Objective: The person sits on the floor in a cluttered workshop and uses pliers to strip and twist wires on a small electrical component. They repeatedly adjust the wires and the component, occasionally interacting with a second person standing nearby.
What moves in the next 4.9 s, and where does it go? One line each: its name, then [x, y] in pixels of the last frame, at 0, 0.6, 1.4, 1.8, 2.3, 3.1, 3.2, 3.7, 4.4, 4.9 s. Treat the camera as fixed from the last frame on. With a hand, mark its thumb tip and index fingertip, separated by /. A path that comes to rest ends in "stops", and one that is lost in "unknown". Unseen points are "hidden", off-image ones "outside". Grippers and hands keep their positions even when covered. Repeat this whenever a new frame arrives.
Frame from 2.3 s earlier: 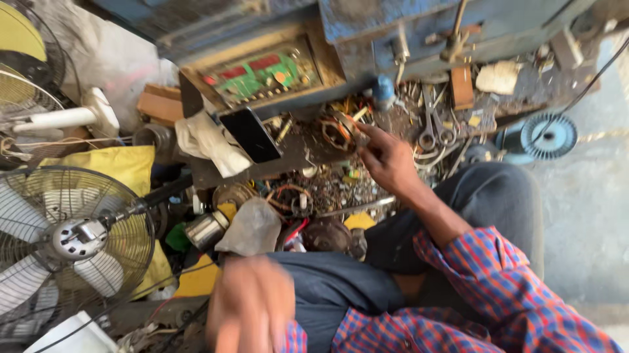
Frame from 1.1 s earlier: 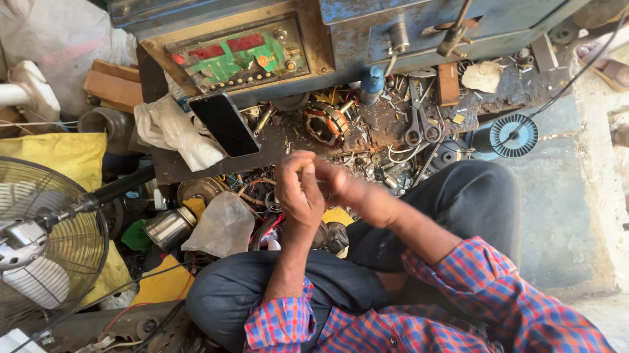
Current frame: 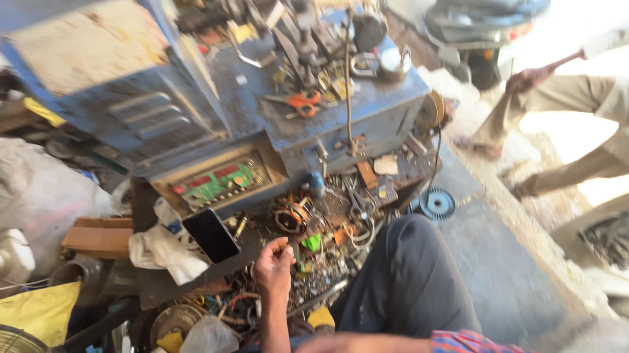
dark metal scissors: [356, 202] [356, 202] [346, 188] [347, 231] [325, 282] [322, 276] [324, 279] [327, 275] [337, 206] [343, 196]
left hand: [290, 249]/[287, 241] [287, 251]/[290, 249] [292, 246]/[293, 243] [292, 253]/[284, 243] [293, 256]/[282, 248] [294, 256]/[284, 248] [296, 255]/[286, 247] [301, 255]/[291, 246] [298, 256]/[298, 252] [292, 263]/[292, 257]
right hand: outside [450, 278]/[417, 259] [353, 207]/[351, 197] [350, 243]/[344, 229] [333, 300]/[316, 268] [334, 295]/[318, 266] [333, 296]/[319, 266] [335, 295]/[321, 267] [333, 228]/[341, 219] [343, 219]/[343, 216]

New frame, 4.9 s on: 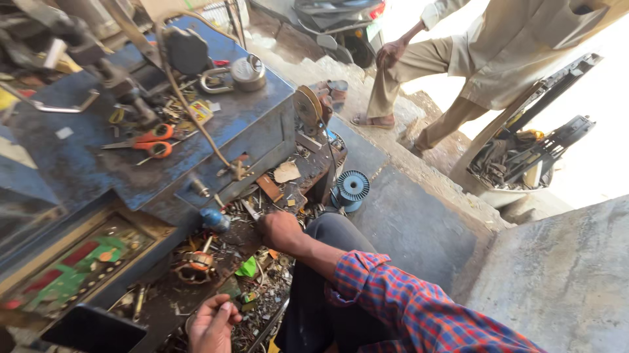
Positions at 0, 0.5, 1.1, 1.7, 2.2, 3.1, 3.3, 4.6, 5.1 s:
left hand: [227, 305]/[226, 298] [231, 304]/[231, 297] [207, 293]/[196, 292] [255, 295]/[252, 289] [253, 295]/[250, 287] [256, 290]/[251, 289] [256, 290]/[251, 286] stops
right hand: [265, 237]/[264, 233] [252, 239]/[258, 232] [265, 316]/[250, 326] [257, 290]/[256, 295] [258, 288]/[259, 294] [259, 284]/[258, 284] stops

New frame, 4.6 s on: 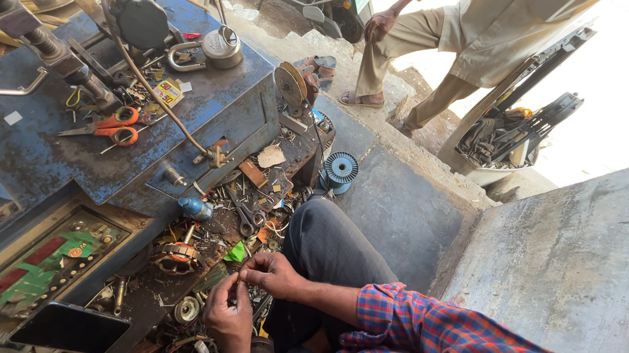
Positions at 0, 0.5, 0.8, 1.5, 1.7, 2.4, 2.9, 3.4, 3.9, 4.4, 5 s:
left hand: [243, 283]/[236, 274] [239, 282]/[236, 275] [229, 282]/[226, 277] [192, 295]/[194, 290] [178, 298]/[179, 293] [178, 285]/[180, 284] [167, 289]/[169, 287] [157, 289]/[158, 287] [165, 294]/[165, 291] [166, 289]/[169, 288] [176, 289]/[176, 289]
right hand: [244, 275]/[244, 275] [245, 276]/[244, 276] [236, 285]/[233, 279] [238, 325]/[222, 317] [237, 308]/[232, 307] [507, 132]/[500, 121] [553, 128]/[548, 113] [603, 135]/[620, 104] [596, 148]/[611, 117] [532, 162]/[499, 165] [468, 209]/[456, 203]

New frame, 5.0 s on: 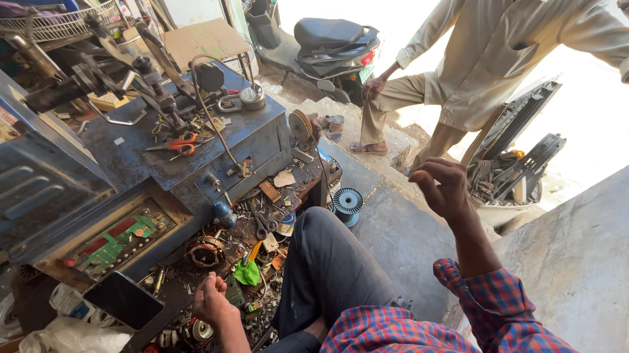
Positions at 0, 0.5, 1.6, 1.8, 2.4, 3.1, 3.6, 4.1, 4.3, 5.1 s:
small motor stator with copper windings: [205, 252] [205, 252] [205, 252] [205, 252] [205, 252] [206, 259] [220, 256] [227, 252] [227, 251] [229, 246]
left hand: [210, 274]/[210, 274] [212, 278]/[212, 277] [235, 280]/[236, 280] [239, 278]/[240, 277] [230, 281]/[231, 280] [218, 290]/[220, 289] [223, 287]/[219, 285] [215, 254]/[212, 252] [218, 252]/[214, 250] [219, 251]/[216, 250]
right hand: [413, 171]/[413, 177] [480, 175]/[442, 135] [411, 176]/[413, 174] [458, 148]/[452, 152] [334, 252]/[328, 242] [210, 250]/[199, 244] [237, 246]/[227, 243] [242, 242]/[234, 241] stops

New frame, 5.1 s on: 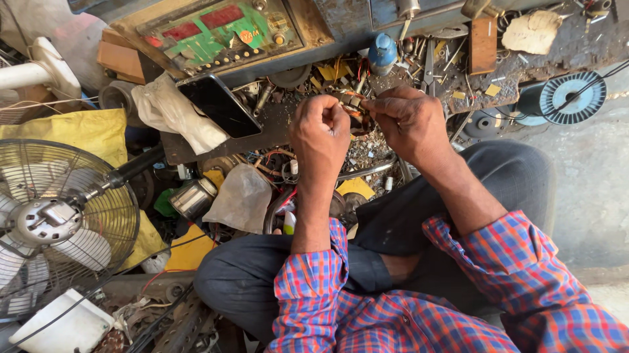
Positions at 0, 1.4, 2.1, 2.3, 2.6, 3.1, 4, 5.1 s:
small motor stator with copper windings: [354, 112] [352, 112] [352, 101] [343, 97] [307, 102] [299, 99] [310, 85] [310, 85]
left hand: [337, 106]/[335, 104] [345, 100]/[341, 89] [371, 127]/[326, 70] [370, 119]/[327, 70] [338, 116]/[286, 79] [332, 113]/[270, 85] [385, 162]/[317, 115] [393, 187]/[386, 150]
right hand: [377, 113]/[366, 102] [380, 110]/[371, 101] [372, 104]/[370, 89] [384, 104]/[385, 91] [395, 100]/[393, 86] [393, 102]/[393, 90] [391, 139]/[374, 126] [379, 156]/[359, 138]

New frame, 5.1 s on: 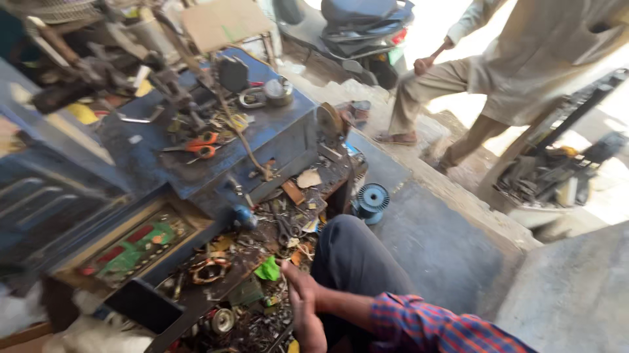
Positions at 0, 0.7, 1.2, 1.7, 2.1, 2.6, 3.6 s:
left hand: [296, 286]/[283, 271] [240, 287]/[251, 281] [289, 187]/[288, 179] [346, 228]/[333, 205] [275, 296]/[261, 281] [292, 326]/[287, 304] [274, 291]/[264, 283]
right hand: [284, 279]/[268, 280] [285, 290]/[274, 298] [283, 291]/[277, 297] [289, 319]/[283, 319] [294, 334]/[292, 324] [300, 324]/[293, 313] [298, 302]/[300, 291]

